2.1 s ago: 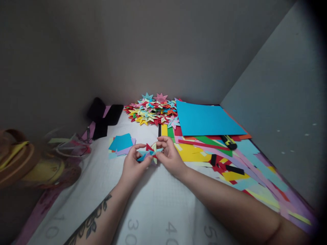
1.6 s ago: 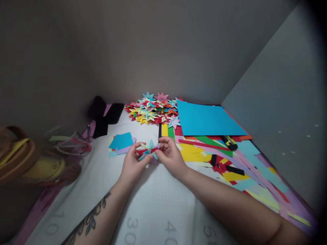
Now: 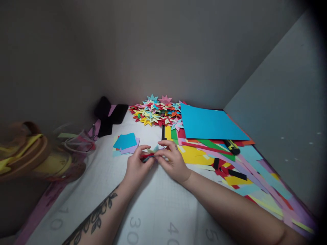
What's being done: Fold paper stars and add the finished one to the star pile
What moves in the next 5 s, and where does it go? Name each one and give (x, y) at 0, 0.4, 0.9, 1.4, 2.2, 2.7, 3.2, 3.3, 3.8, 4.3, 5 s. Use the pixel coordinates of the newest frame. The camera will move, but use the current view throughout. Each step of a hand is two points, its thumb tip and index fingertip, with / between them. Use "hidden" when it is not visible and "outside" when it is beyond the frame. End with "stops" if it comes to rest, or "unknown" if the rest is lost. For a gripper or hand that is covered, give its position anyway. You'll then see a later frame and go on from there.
right hand: (159, 156)/(154, 156) (160, 155)/(158, 159) (160, 157)/(162, 157) (158, 158)/(154, 158) (160, 154)/(163, 149) (159, 151)/(163, 143) (159, 154)/(158, 153) (159, 156)/(157, 155) (158, 156)/(156, 157) (160, 156)/(161, 159) (158, 156)/(155, 158)

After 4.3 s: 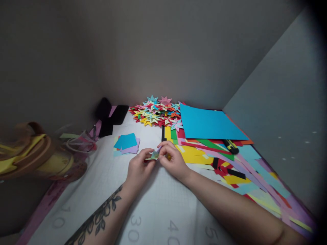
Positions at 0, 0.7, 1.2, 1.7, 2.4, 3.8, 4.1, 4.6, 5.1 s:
left hand: (154, 160)/(154, 152) (154, 159)/(150, 150) (159, 160)/(153, 149) (155, 154)/(145, 144) (154, 158)/(150, 149) (153, 159)/(150, 149) (155, 161)/(153, 150) (159, 159)/(152, 148) (156, 156)/(150, 148)
right hand: (161, 156)/(162, 158) (158, 156)/(156, 157) (159, 155)/(162, 151) (156, 155)/(159, 145) (159, 157)/(156, 155) (157, 157)/(156, 158) (158, 157)/(156, 160) (160, 154)/(159, 145) (162, 152)/(163, 144)

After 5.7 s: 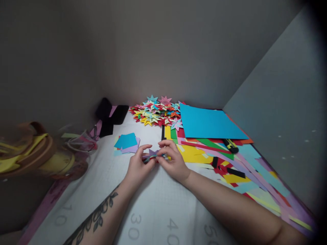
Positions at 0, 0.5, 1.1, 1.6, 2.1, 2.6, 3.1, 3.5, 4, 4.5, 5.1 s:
left hand: (154, 159)/(151, 147) (153, 159)/(151, 146) (152, 159)/(155, 158) (151, 158)/(155, 156) (151, 159)/(154, 157) (150, 158)/(151, 158) (151, 158)/(152, 158) (154, 159)/(150, 146) (155, 157)/(150, 147) (152, 153)/(148, 147) (150, 152)/(145, 144)
right hand: (159, 156)/(158, 157) (158, 156)/(154, 155) (160, 154)/(158, 156) (159, 156)/(156, 157) (159, 156)/(155, 157) (160, 156)/(154, 156) (158, 156)/(153, 157) (161, 155)/(158, 158) (161, 150)/(166, 147) (157, 153)/(161, 144) (164, 153)/(154, 153)

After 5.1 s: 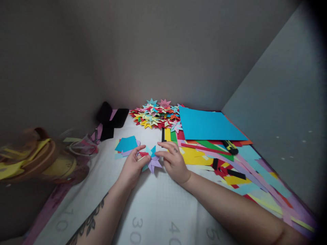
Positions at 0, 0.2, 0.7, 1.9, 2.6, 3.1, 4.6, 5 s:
multicolored paper star: (152, 159) (151, 158) (154, 160) (157, 125) (161, 112) stops
blue paper square: (128, 144) (128, 144) (128, 144) (124, 143) (130, 143) (144, 147) (156, 162) (159, 171)
blue paper square: hidden hidden hidden hidden hidden (145, 149) (150, 146) (152, 145)
lilac paper square: (130, 151) (130, 151) (130, 151) (130, 151) (130, 151) (150, 158) (131, 148) (131, 148)
left hand: (151, 155)/(146, 147) (150, 155)/(144, 148) (154, 159)/(147, 152) (130, 150)/(134, 145) (131, 149)/(130, 146) (135, 148)/(136, 147) (148, 156)/(147, 150) (150, 162)/(155, 155)
right hand: (165, 156)/(155, 156) (163, 153)/(160, 146) (158, 159)/(159, 151) (151, 121)/(154, 121) (156, 171)/(153, 173) (162, 163)/(162, 151) (167, 159)/(161, 161) (169, 163)/(165, 168)

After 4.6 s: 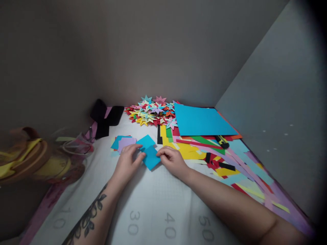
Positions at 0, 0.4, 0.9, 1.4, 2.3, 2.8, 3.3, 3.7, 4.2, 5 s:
blue paper square: (152, 159) (154, 167) (151, 161) (148, 164) (148, 161) stops
blue paper square: (146, 143) (148, 142) (144, 136) stops
left hand: (144, 153)/(143, 147) (146, 159)/(151, 152) (148, 155)/(146, 149) (142, 162)/(147, 158) (143, 161)/(141, 168) (141, 160)/(141, 167) stops
right hand: (162, 155)/(157, 157) (164, 159)/(161, 164) (163, 158)/(156, 161) (157, 163)/(156, 167) (157, 155)/(158, 161) (157, 155)/(158, 161) (156, 156)/(158, 161) (156, 156)/(158, 161) (155, 156)/(155, 156) (155, 163)/(152, 167)

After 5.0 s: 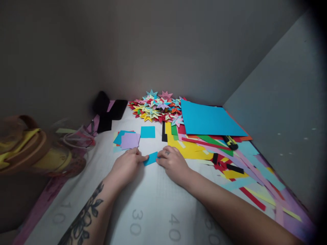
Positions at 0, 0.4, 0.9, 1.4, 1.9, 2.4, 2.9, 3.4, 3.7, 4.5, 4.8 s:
left hand: (141, 159)/(149, 160) (139, 161)/(148, 160) (122, 123)/(118, 115) (125, 109)/(111, 104) (125, 107)/(111, 101) (130, 107)/(121, 99) (145, 168)/(152, 164) (142, 176)/(147, 166) (142, 177)/(146, 168) (142, 176)/(145, 170) (140, 176)/(144, 172)
right hand: (159, 161)/(155, 164) (161, 163)/(151, 162) (155, 169)/(146, 165) (152, 171)/(147, 164) (151, 170)/(146, 163) (150, 170)/(144, 164) (152, 168)/(149, 168) (150, 172)/(146, 165) (154, 167)/(154, 164) (155, 165)/(154, 157) (151, 175)/(147, 164)

